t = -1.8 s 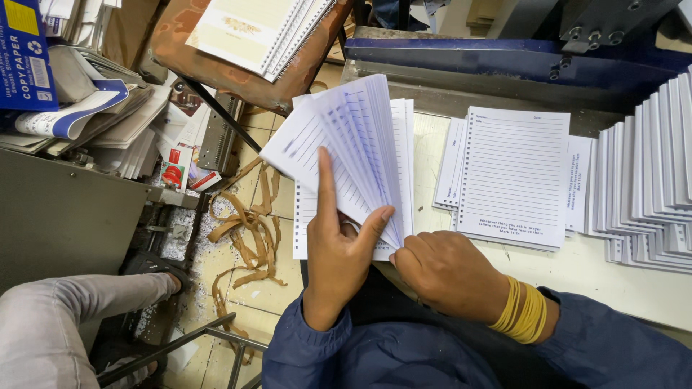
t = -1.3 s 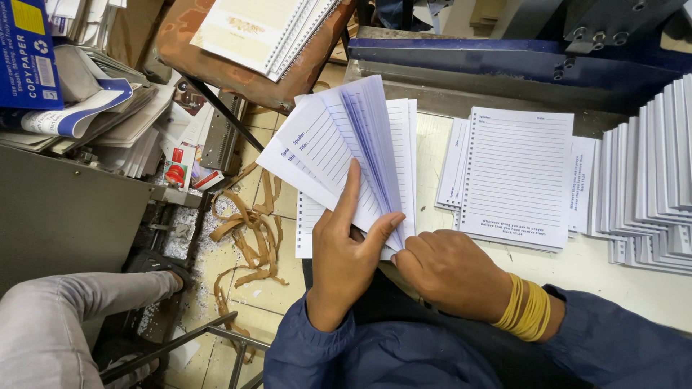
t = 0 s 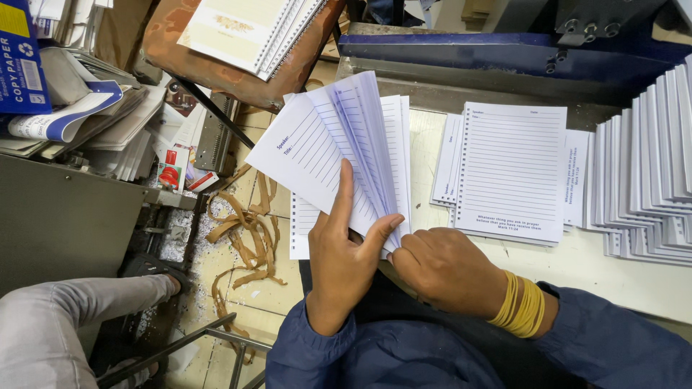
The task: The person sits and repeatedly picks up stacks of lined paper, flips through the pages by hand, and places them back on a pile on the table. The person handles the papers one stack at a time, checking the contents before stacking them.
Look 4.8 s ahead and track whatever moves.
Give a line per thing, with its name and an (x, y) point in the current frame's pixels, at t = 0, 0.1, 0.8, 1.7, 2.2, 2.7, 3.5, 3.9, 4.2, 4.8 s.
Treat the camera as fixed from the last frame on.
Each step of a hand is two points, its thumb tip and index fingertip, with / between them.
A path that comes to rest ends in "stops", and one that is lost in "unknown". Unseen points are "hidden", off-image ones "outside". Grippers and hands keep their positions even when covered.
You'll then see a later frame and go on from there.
left hand: (403, 219)/(341, 161) (402, 219)/(341, 162) (402, 220)/(347, 164) (373, 213)/(312, 162) (395, 221)/(349, 174) (397, 218)/(350, 172) (381, 218)/(356, 171) (399, 222)/(346, 174) (398, 221)/(347, 173) (386, 212)/(351, 165)

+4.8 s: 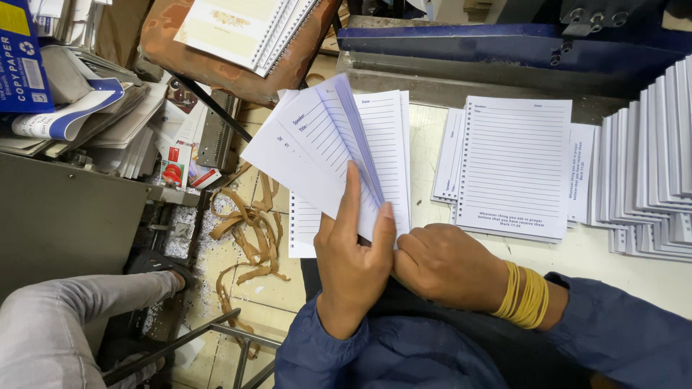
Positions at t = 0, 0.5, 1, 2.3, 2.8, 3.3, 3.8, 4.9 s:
thin stack of lined punched sheets: (323, 152) (324, 150) (327, 149) (320, 153) (321, 155) (307, 168) (293, 175) (325, 159)
left hand: (385, 209)/(349, 162) (397, 215)/(344, 167) (396, 210)/(345, 165) (399, 213)/(348, 171) (395, 212)/(347, 170) (355, 229)/(340, 169) (332, 227)/(344, 189) (396, 213)/(345, 167)
right hand: (390, 259)/(408, 260) (389, 260)/(410, 265) (388, 260)/(411, 264) (390, 260)/(412, 265) (390, 260)/(413, 266) (403, 249)/(430, 262) (393, 249)/(426, 266) (393, 251)/(418, 262)

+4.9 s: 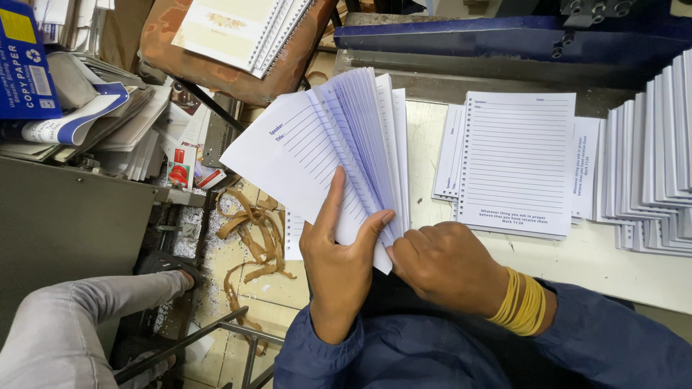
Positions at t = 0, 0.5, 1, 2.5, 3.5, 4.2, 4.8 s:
thin stack of lined punched sheets: (319, 160) (320, 160) (318, 162) (319, 160) (320, 159) (341, 162) (588, 275)
left hand: (390, 213)/(338, 168) (388, 210)/(340, 167) (388, 209)/(342, 167) (389, 208)/(343, 167) (384, 208)/(342, 165) (313, 230)/(253, 183) (495, 266)/(499, 235)
right hand: (389, 250)/(415, 262) (391, 250)/(417, 263) (394, 251)/(417, 263) (401, 226)/(393, 212) (401, 220)/(392, 209) (383, 176)/(363, 148) (564, 276)/(555, 263)

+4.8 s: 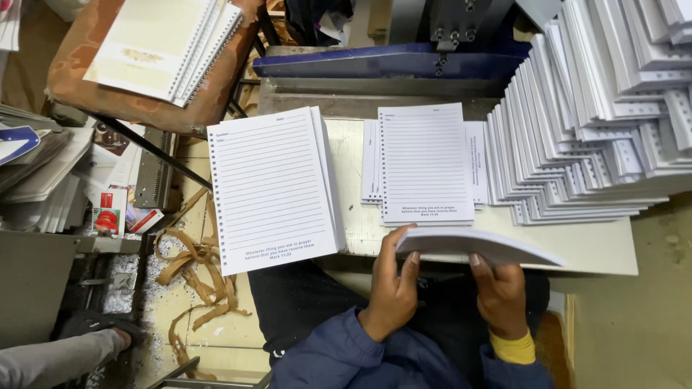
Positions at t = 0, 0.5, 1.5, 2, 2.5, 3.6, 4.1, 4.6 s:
thin stack of lined punched sheets: (476, 244) (478, 258) (424, 164) (431, 148) (431, 154) (417, 161) stops
left hand: (413, 254)/(413, 226) (407, 263)/(420, 251) (395, 207)/(393, 190) (391, 184)/(392, 194) (370, 186)/(382, 194) (290, 208)/(306, 204) (274, 202)/(294, 199) (282, 199)/(282, 190)
right hand: (475, 257)/(469, 248) (480, 258)/(463, 248) (477, 213)/(485, 183) (485, 176)/(500, 143) (487, 178)/(501, 149) (325, 253)/(353, 260) (321, 258)/(359, 266) (320, 259)/(346, 268)

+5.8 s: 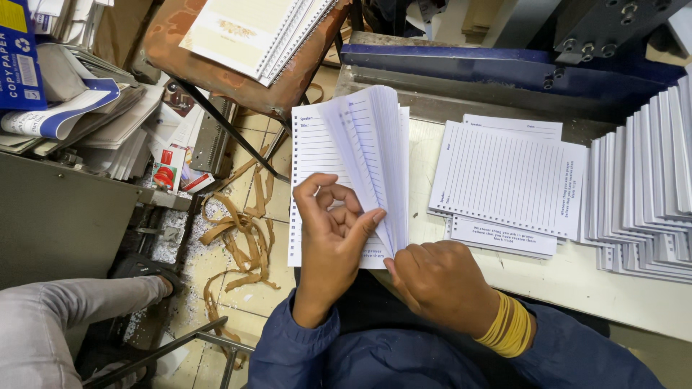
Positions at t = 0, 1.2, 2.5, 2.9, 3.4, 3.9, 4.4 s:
left hand: (378, 213)/(337, 182) (367, 214)/(319, 160) (396, 224)/(353, 169) (395, 221)/(354, 167) (394, 220)/(351, 165) (357, 225)/(360, 169) (394, 226)/(354, 175)

